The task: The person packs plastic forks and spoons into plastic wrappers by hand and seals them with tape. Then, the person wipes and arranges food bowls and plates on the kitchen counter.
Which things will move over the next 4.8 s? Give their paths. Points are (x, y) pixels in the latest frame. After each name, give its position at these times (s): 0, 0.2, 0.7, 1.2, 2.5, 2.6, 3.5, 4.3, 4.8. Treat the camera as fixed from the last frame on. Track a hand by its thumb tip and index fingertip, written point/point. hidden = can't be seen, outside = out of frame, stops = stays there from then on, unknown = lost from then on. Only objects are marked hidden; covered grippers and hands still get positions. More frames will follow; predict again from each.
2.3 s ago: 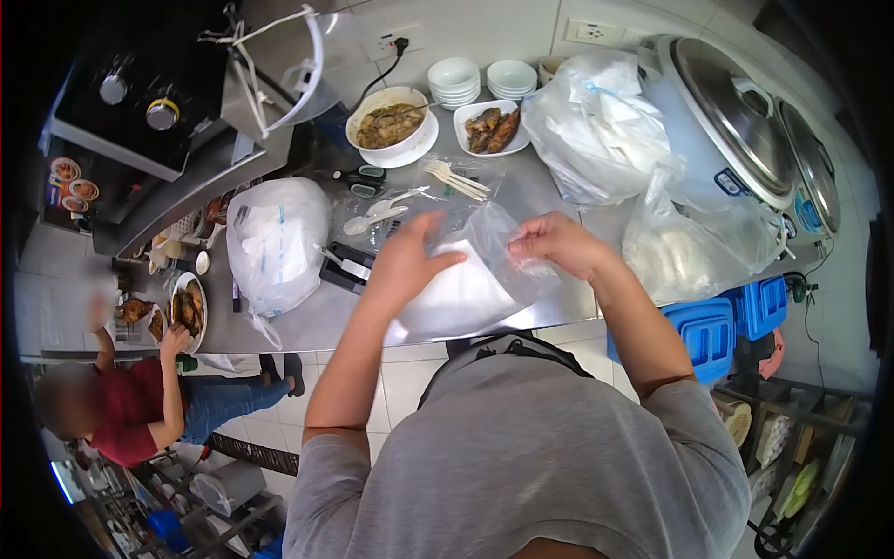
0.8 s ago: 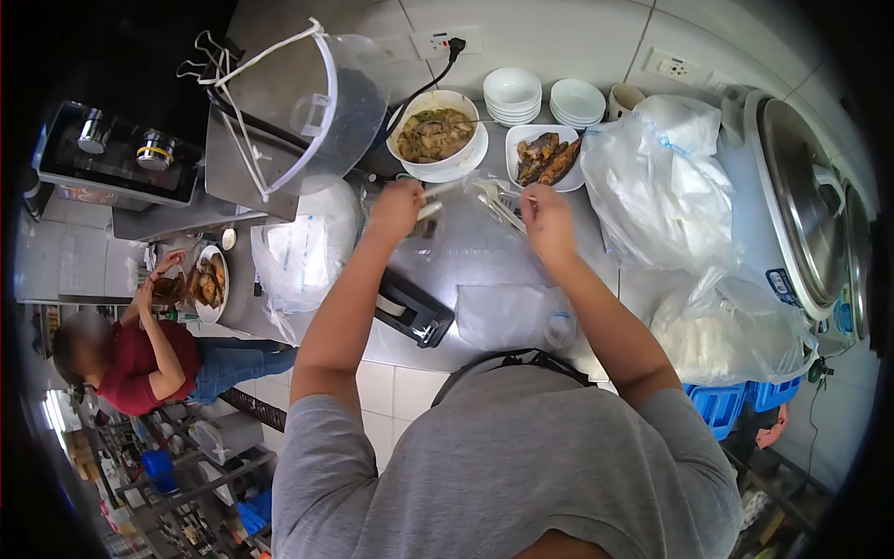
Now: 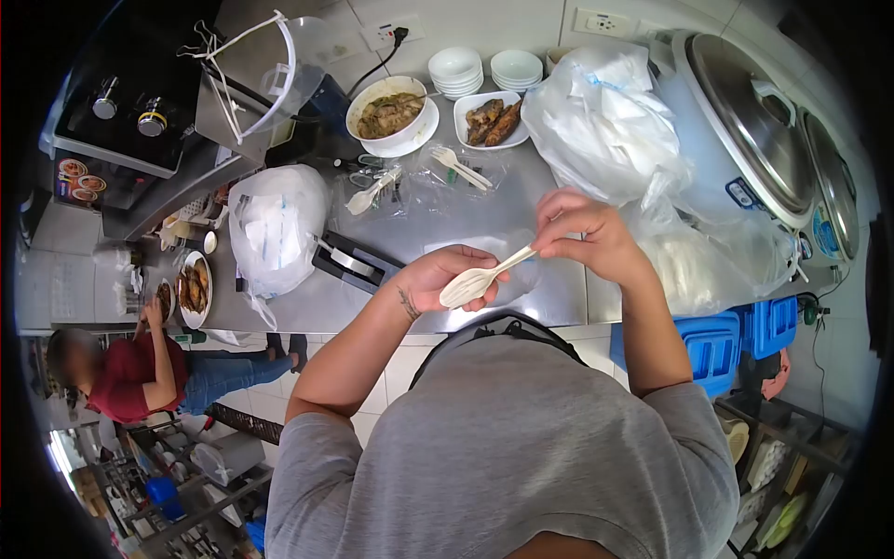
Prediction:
clear plastic wrapper with white napkin: (500, 254) (500, 254) (500, 254) (482, 273) (505, 261) (507, 264) (520, 267) (518, 272) (531, 263)
white plastic spoon and fork set: (482, 279) (489, 302) (532, 319) (554, 271) (504, 254) (505, 259) (517, 272) stops
left hand: (488, 254)/(503, 275) (498, 282)/(514, 297) (521, 323)/(531, 325) (540, 269)/(532, 265) (466, 265)/(447, 251) (492, 280)/(478, 242) (505, 299)/(491, 243) (505, 301)/(493, 243) (499, 293)/(488, 239)
right hand: (543, 255)/(539, 247) (547, 284)/(543, 276) (569, 307)/(570, 304) (575, 270)/(576, 271) (546, 264)/(541, 259) (544, 266)/(539, 261) (553, 304)/(553, 289) (556, 316)/(562, 311) (482, 305)/(494, 259)

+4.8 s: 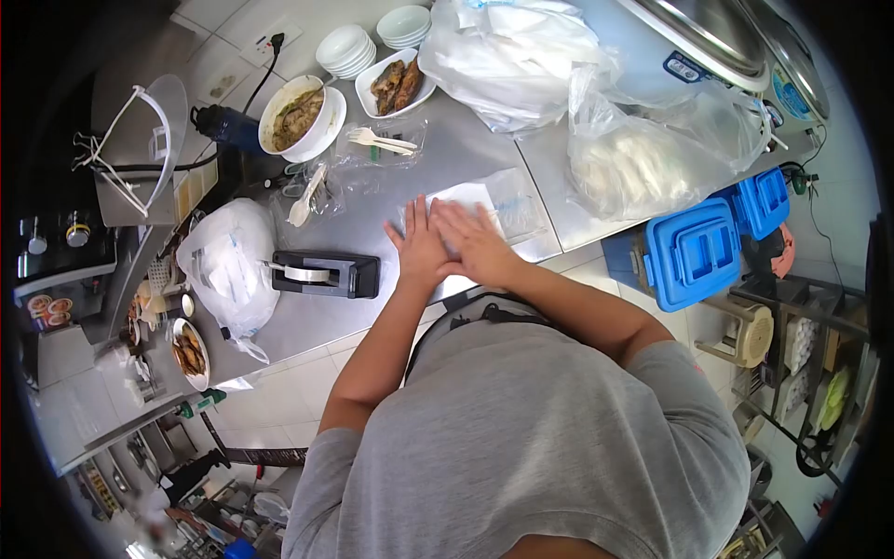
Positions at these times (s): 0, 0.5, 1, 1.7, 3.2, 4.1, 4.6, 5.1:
clear plastic wrapper with white napkin: (479, 210) (464, 216) (457, 217) (457, 223) (463, 223) (462, 229) (458, 223) (456, 210)
left hand: (461, 250)/(429, 201) (470, 255)/(426, 202) (468, 255)/(425, 202) (429, 256)/(430, 262) (401, 230)/(397, 232) (438, 244)/(418, 215) (417, 268)/(416, 263) (393, 227)/(398, 229)
right hand: (442, 269)/(437, 220) (479, 236)/(479, 185) (473, 228)/(464, 199) unknown

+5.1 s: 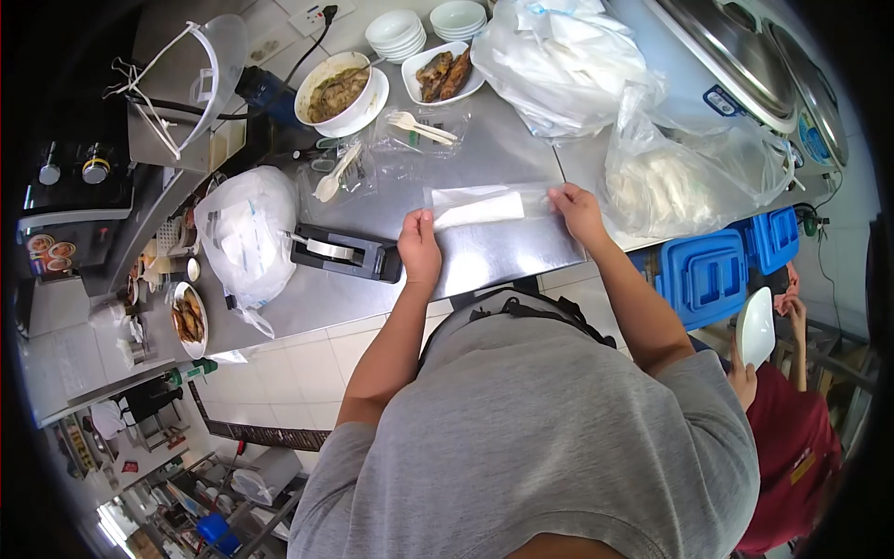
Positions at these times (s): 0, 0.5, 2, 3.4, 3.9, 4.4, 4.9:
clear plastic wrapper with white napkin: (492, 205) (489, 217) (447, 211) (435, 231) (454, 234) (440, 236) (440, 235)
left hand: (427, 213)/(431, 216) (432, 220)/(430, 221) (432, 237)/(424, 213) (430, 249)/(419, 229) (440, 260)/(426, 239) (424, 254)/(417, 235) (415, 247)/(403, 224)
right hand: (551, 192)/(554, 203) (550, 200)/(558, 190) (350, 273)/(349, 243) (437, 203)/(441, 209) (445, 217)/(449, 209) (443, 205)/(444, 215) (432, 226)/(441, 229)

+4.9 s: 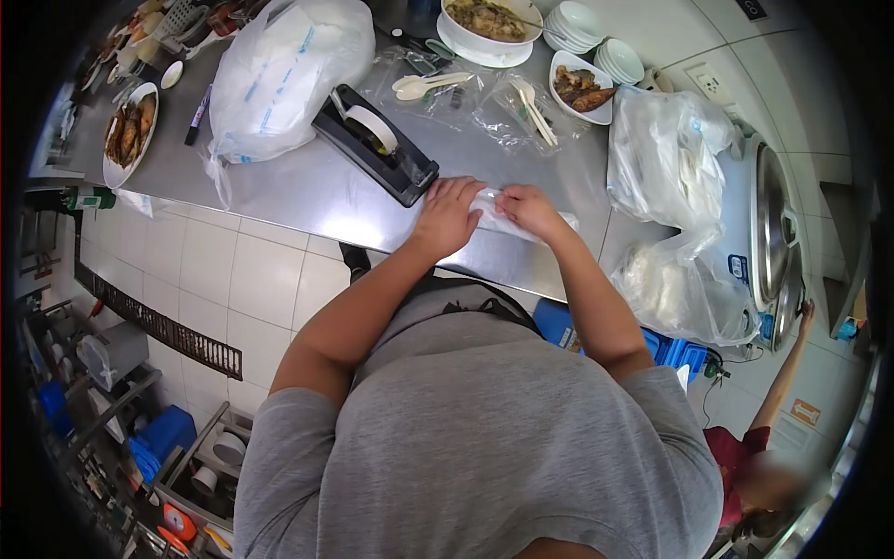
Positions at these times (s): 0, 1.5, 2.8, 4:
clear plastic wrapper with white napkin: (506, 217) (554, 199) (316, 154) (296, 162)
left hand: (477, 211)/(484, 183) (545, 222)/(543, 199) (305, 194)/(323, 161) (280, 151)/(293, 147)
right hand: (500, 202)/(502, 210) (618, 198)/(593, 165) (311, 144)/(332, 136) (447, 184)/(451, 194)

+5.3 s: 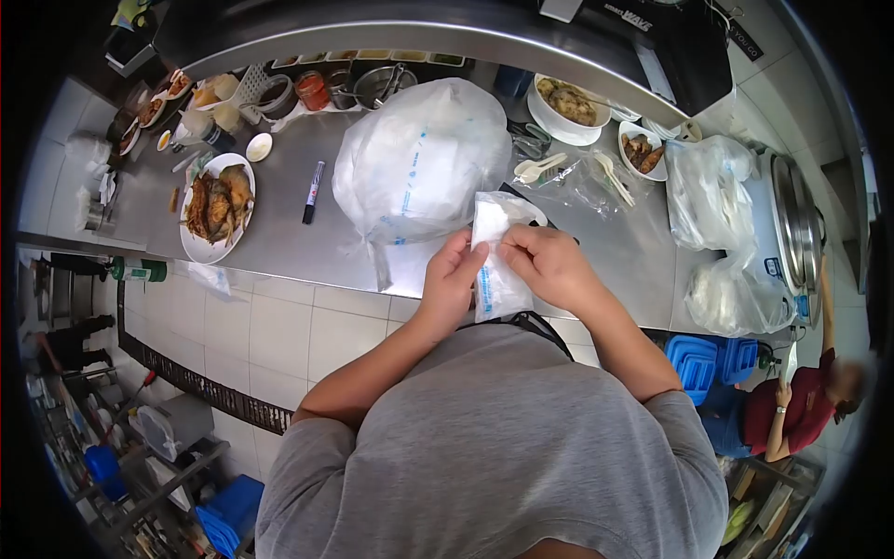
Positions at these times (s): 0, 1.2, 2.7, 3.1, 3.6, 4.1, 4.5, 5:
clear plastic wrapper with white napkin: (500, 257) (779, 211) hidden hidden hidden hidden hidden hidden
white plate of fried fish: (218, 207) (218, 207) (218, 207) (218, 207) (231, 208) (255, 188) stops
white bowl of stir-fried noodles: hidden (140, 256) (140, 256) (140, 256) (140, 256) (88, 215) (102, 225) (137, 218)
green and pink cloth: hidden hidden hidden (174, 182) (174, 182) (197, 171) (183, 182) (213, 174)
left hand: (486, 248)/(492, 235) (446, 206)/(446, 189) (416, 269)/(418, 250) (195, 280)/(188, 276) (225, 258)/(216, 247) (158, 234)/(152, 243) (151, 258)/(148, 243) (159, 223)/(164, 207)
right hand: (505, 253)/(513, 251) (772, 226)/(769, 240) (496, 290)/(477, 266) (279, 299)/(275, 289) (241, 191)/(245, 187) (190, 191)/(190, 180) (182, 177)/(185, 171) (211, 182)/(217, 175)

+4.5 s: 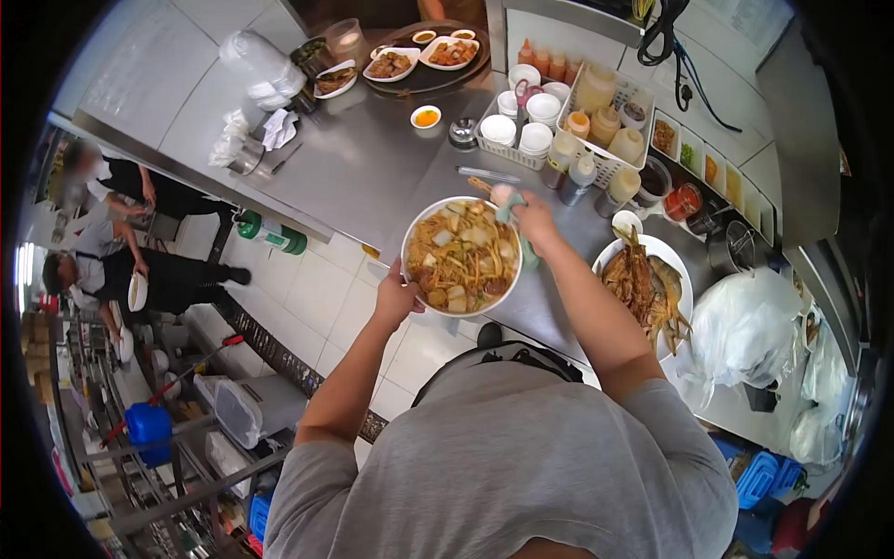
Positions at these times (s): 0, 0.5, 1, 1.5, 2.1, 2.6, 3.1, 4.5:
white bowl of stir-fried noodles: (461, 256) (492, 257) (499, 267) (499, 261) (517, 234) stops
green and pink cloth: (511, 212) (562, 229) (514, 193) (561, 255) (541, 309) stops
left hand: (416, 287)/(399, 257) (441, 243)/(450, 222) (465, 226)/(468, 218) (455, 276)/(447, 268) (532, 291)/(540, 305) (504, 298)/(512, 298) (477, 298)/(464, 292) (470, 275)/(449, 262)
right hand: (512, 206)/(507, 195) (559, 238)/(559, 230) (508, 214)/(507, 202) (565, 267)/(560, 266) (551, 290)/(532, 293) (664, 195)/(666, 189) (706, 152)/(706, 151) (686, 186)/(680, 185)

